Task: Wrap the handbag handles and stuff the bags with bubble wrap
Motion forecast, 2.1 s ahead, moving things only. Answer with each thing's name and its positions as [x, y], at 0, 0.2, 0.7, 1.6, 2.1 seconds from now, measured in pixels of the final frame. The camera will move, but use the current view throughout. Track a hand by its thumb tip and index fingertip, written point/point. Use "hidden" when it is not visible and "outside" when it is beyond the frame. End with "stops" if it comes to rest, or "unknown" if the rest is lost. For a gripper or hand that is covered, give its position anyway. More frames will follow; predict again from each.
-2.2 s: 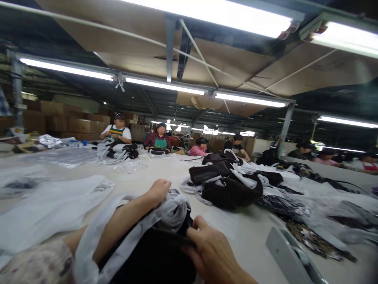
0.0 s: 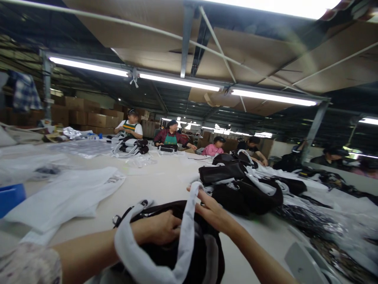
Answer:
black handbag with white-wrapped handles: [168, 248] [170, 247] [168, 241] [170, 233] [169, 226]
right hand: [188, 214]/[183, 203] [185, 223]/[182, 217] [188, 231]/[178, 218] [195, 213]/[184, 207] unknown

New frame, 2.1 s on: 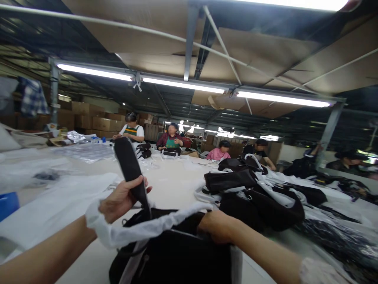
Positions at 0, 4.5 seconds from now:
black handbag with white-wrapped handles: [174, 254] [209, 255]

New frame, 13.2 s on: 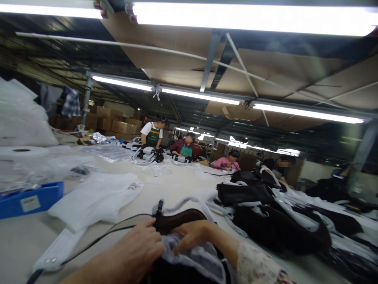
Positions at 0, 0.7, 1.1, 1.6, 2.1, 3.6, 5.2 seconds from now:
black handbag with white-wrapped handles: [183, 256] [185, 269] [186, 274] [187, 280] outside [194, 267] [197, 276]
bubble wrap sheet: [192, 256] [189, 234] [215, 248] [172, 242] [172, 242] hidden hidden
left hand: [152, 268]/[156, 265] [180, 246]/[170, 244] [205, 246]/[206, 242] [222, 278]/[224, 282] [178, 242]/[166, 257] [128, 243]/[121, 254] unknown
right hand: [168, 240]/[172, 232] [204, 242]/[199, 233] [225, 275]/[223, 236] outside/[231, 266] outside/[249, 282] outside/[146, 271] [172, 206]/[176, 204]

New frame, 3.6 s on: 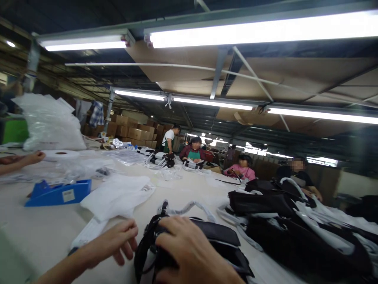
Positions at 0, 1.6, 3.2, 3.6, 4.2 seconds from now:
black handbag with white-wrapped handles: [198, 254] [199, 259] [206, 263] [207, 250] [207, 241]
right hand: [155, 267]/[158, 250] [180, 201]/[183, 200] [263, 236]/[265, 255] [227, 210]/[228, 210] [238, 205]/[229, 204]

